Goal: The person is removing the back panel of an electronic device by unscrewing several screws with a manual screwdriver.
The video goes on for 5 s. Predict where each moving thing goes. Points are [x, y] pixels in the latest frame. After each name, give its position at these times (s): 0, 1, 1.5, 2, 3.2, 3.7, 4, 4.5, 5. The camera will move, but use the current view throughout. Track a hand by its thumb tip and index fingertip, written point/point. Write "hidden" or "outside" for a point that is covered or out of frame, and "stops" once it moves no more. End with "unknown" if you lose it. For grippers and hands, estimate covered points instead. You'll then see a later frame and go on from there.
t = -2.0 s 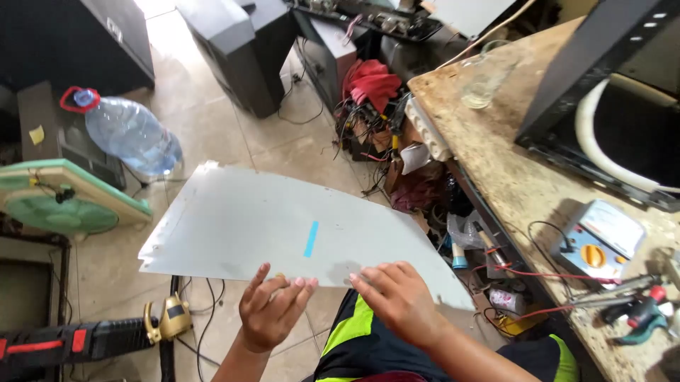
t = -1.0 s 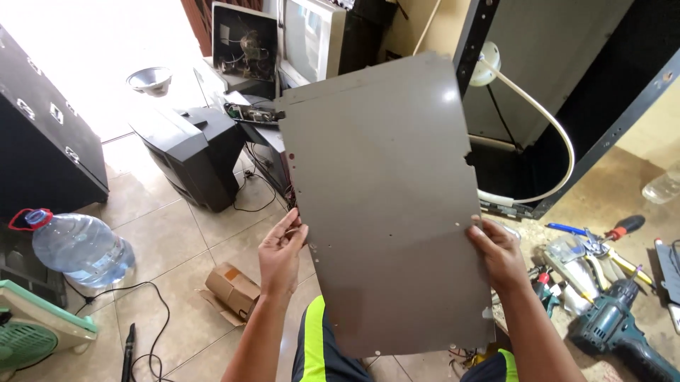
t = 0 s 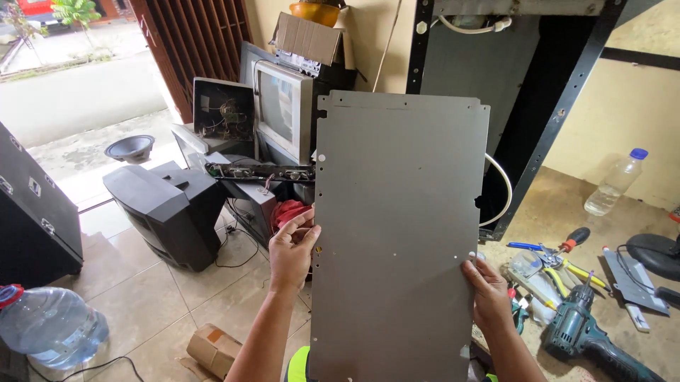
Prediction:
gray metal back panel: [397, 233] [552, 112] [539, 88] [520, 96] [496, 103] [500, 102] [501, 99] [495, 104] [485, 102]
left hand: [319, 229]/[314, 212] [399, 76]/[404, 55] [413, 29]/[429, 12] [418, 35]/[420, 4] [426, 42]/[418, 19] [427, 39]/[421, 6] [425, 42]/[424, 6] [424, 52]/[405, 15] [421, 46]/[412, 23]
right hand: [466, 264]/[463, 254] [658, 173]/[678, 169] [614, 109]/[629, 95] [585, 130]/[603, 119] [557, 131]/[567, 128] [560, 122]/[567, 121] [560, 120]/[565, 113] [555, 129]/[568, 119] [545, 134]/[561, 127]

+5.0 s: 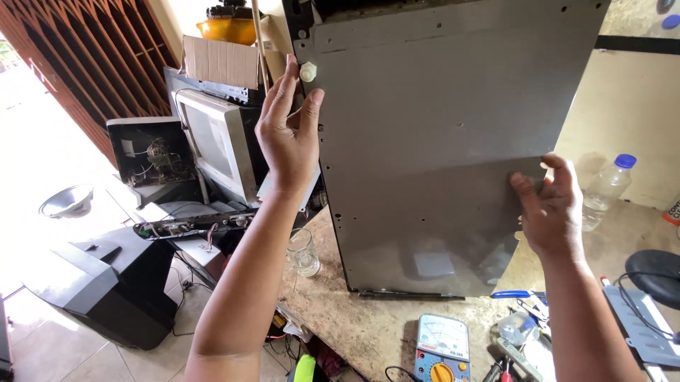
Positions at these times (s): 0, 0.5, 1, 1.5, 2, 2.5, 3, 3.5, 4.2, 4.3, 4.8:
gray metal back panel: [430, 154] [430, 167] [409, 168] [407, 165] [404, 163] [403, 160] [396, 158] [396, 158] [402, 161] [402, 163] [398, 166]
left hand: [318, 93]/[292, 63] [357, 248]/[342, 234] [345, 241]/[335, 238] [345, 236]/[334, 233] [345, 238]/[337, 239] [376, 239]/[337, 236] [384, 240]/[340, 236] [383, 238]/[333, 238] [426, 261]/[420, 229] [431, 263]/[423, 230] [440, 275]/[433, 242]
right hand: [518, 178]/[538, 164] [523, 172]/[547, 163] [507, 170]/[551, 155] [513, 186]/[551, 168] [475, 250]/[502, 240] [478, 251]/[502, 238] [488, 228]/[503, 223] [484, 228]/[500, 221] [551, 316]/[553, 307] [554, 341]/[554, 334] [515, 326]/[509, 325]

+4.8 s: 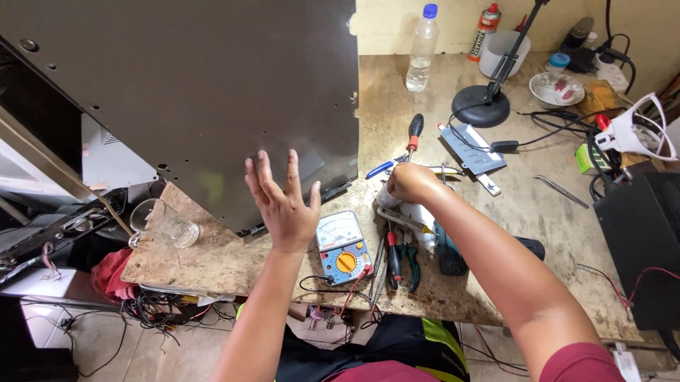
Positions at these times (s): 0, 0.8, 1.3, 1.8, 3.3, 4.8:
gray metal back panel: [223, 80] [210, 63] [219, 58] [220, 68] [224, 73] [224, 73]
long screwdriver with red and black handle: [394, 258] [394, 258] [394, 258] [394, 258] [394, 258] [425, 188]
left hand: [314, 181]/[292, 151] [324, 151]/[328, 116] [323, 149]/[329, 116] [341, 153]/[346, 127] [380, 214]/[385, 194] [358, 195]/[364, 194]
right hand: [393, 194]/[389, 195] [395, 199]/[396, 197] [383, 196]/[384, 196] [378, 181]/[381, 181] [388, 200]/[392, 202] [439, 220]/[445, 201]

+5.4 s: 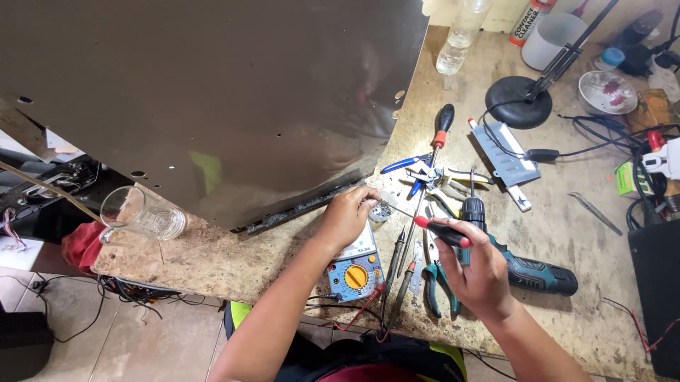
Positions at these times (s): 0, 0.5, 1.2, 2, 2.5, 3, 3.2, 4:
gray metal back panel: [228, 85] [228, 85] [228, 85] [228, 85] [228, 85] [228, 85] [228, 85] [269, 30]
long screwdriver with red and black handle: [436, 228] [487, 256] [543, 305] [586, 329] [611, 339] [557, 323] [557, 323] [627, 334]
small metal screw: [379, 199] [383, 197] [378, 196] [389, 196] [398, 211] [400, 204] [399, 194] [427, 158]
left hand: [372, 203]/[378, 201] [381, 195]/[386, 190] [371, 191]/[368, 184] [382, 193]/[378, 187] [394, 202]/[391, 198] [400, 197]/[394, 189] [397, 181]/[399, 183] [383, 90]/[396, 85]
right hand: [443, 242]/[453, 226] [496, 267]/[515, 245] [523, 292]/[543, 278] [547, 304]/[570, 288] [557, 304]/[576, 284] [523, 305]/[524, 286] [521, 307]/[521, 289] [554, 308]/[557, 289]

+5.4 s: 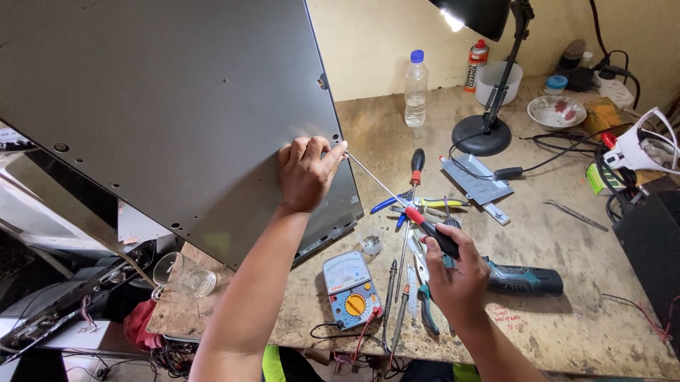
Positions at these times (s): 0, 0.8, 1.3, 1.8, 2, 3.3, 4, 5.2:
gray metal back panel: [218, 129] [217, 131] [219, 129] [217, 132] [218, 132] [229, 121] [229, 125] [223, 127]
long screwdriver with red and black handle: [425, 225] [417, 219] [413, 215] [403, 220] [403, 222] [402, 211] [401, 203] [400, 198]
small metal screw: [345, 153] [344, 155] [342, 155] [340, 157] [339, 157] hidden [329, 155] [333, 158]
left hand: [342, 151]/[345, 144] [340, 154]/[344, 148] [339, 153]/[343, 147] [336, 150]/[339, 145] [336, 149]/[339, 145] [346, 150]/[349, 143] [308, 168]/[313, 137] [254, 160]/[235, 123]
right hand: [430, 243]/[438, 228] [423, 236]/[428, 220] [421, 231]/[430, 208] [414, 252]/[402, 231] [405, 246]/[413, 220] [399, 218]/[408, 210] [399, 213]/[406, 192] [396, 201]/[394, 199]

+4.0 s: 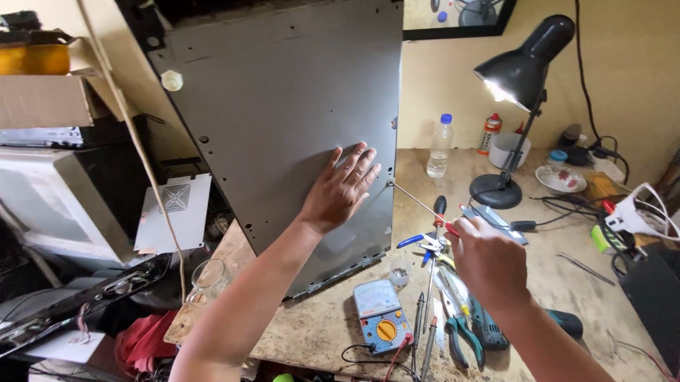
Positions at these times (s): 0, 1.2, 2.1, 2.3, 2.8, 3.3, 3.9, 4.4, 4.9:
gray metal back panel: [303, 149] [302, 150] [302, 150] [301, 150] [309, 151] [311, 158] [312, 158] [313, 160] [313, 154]
left hand: [366, 193]/[378, 166] [328, 178]/[327, 144] [326, 183]/[322, 152] [309, 200]/[290, 174] [289, 233]/[246, 240] [285, 236]/[245, 242] [281, 234]/[246, 248] [284, 236]/[248, 248] [264, 244]/[254, 248]
right hand: [450, 238]/[456, 221] [447, 227]/[442, 227] [446, 246]/[447, 230] [453, 234]/[453, 226] [451, 242]/[448, 232] stops

